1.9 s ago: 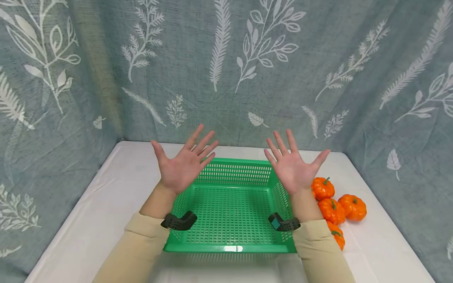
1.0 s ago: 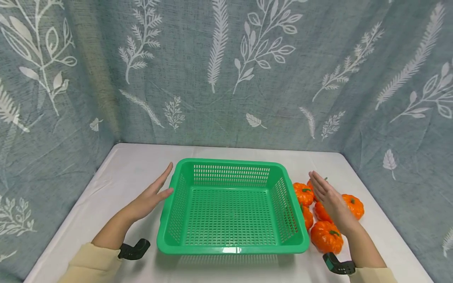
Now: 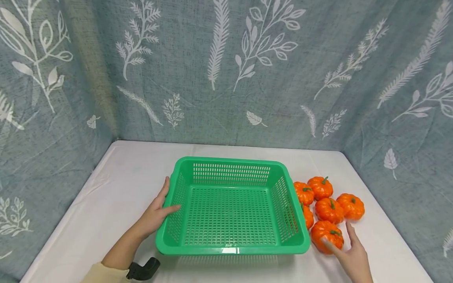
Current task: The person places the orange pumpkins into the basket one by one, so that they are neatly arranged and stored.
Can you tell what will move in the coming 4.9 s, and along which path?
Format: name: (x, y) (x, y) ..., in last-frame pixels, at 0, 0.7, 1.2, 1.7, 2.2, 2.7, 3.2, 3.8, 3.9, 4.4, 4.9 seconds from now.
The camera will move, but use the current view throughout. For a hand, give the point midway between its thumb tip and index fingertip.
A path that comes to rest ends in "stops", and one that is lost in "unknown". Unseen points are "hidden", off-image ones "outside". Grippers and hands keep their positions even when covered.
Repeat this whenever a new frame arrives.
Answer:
small orange pumpkin: (327, 237) (327, 237) (334, 232) (337, 211) (316, 180) (285, 164) (248, 163) (212, 168) (207, 173) (195, 185) (194, 190)
right hand: (324, 226) (318, 229) (325, 225) (328, 205) (306, 175) (275, 161) (240, 160) (203, 166) (199, 169) (187, 181) (186, 187)

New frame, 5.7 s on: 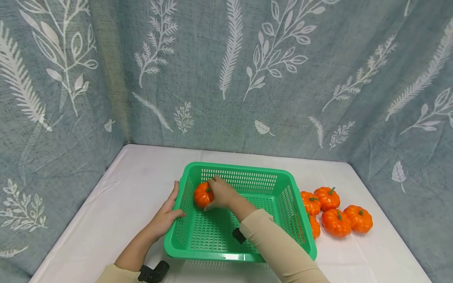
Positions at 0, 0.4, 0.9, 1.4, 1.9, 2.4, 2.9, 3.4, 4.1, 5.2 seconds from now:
small orange pumpkin: (314, 227) (314, 227) (314, 227) (314, 227) (314, 227) (314, 227) (314, 227) (314, 225) (315, 227) (325, 213)
right hand: (198, 194) (196, 190) (218, 175) (267, 168) (295, 178) (303, 199) (299, 210) (295, 215) (299, 222) (313, 208)

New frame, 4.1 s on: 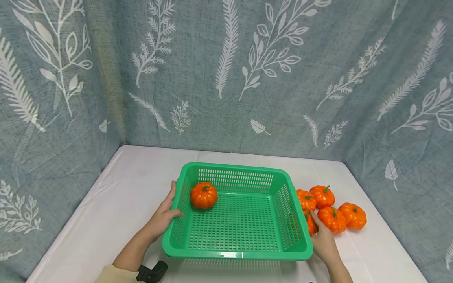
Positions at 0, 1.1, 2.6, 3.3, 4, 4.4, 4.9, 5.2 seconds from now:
small orange pumpkin: (311, 224) (320, 210) (275, 176) (243, 183) (235, 194) (232, 199) stops
right hand: (295, 220) (308, 205) (264, 172) (232, 179) (225, 190) (222, 195) stops

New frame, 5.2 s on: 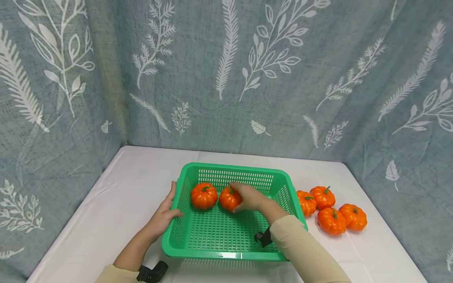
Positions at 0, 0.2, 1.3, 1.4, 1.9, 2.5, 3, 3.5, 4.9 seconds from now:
small orange pumpkin: (305, 203) (305, 203) (305, 203) (305, 203) (305, 203) (305, 203) (305, 201) (305, 201) (315, 186)
right hand: (223, 195) (223, 194) (269, 166) (274, 165) (293, 175) (295, 189) (292, 196) (292, 197) (304, 182)

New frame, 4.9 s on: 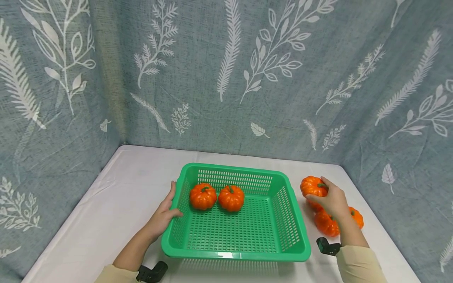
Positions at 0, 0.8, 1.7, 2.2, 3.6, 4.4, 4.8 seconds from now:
small orange pumpkin: (314, 188) (298, 173) (264, 184) (259, 193) (258, 201) stops
right hand: (302, 183) (287, 170) (254, 181) (249, 188) (247, 197) (258, 185) (280, 181)

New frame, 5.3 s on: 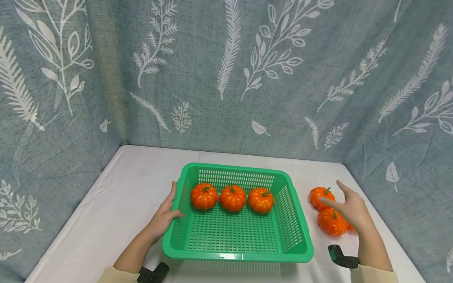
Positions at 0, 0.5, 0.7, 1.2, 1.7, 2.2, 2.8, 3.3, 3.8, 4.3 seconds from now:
small orange pumpkin: (332, 222) (332, 222) (332, 222) (332, 222) (332, 222) (331, 221) (331, 222) (333, 214) (334, 201) (317, 184)
right hand: (316, 187) (327, 204) (329, 208) (326, 214) (325, 216) (321, 218) (321, 220) (324, 214) (323, 199) (309, 183)

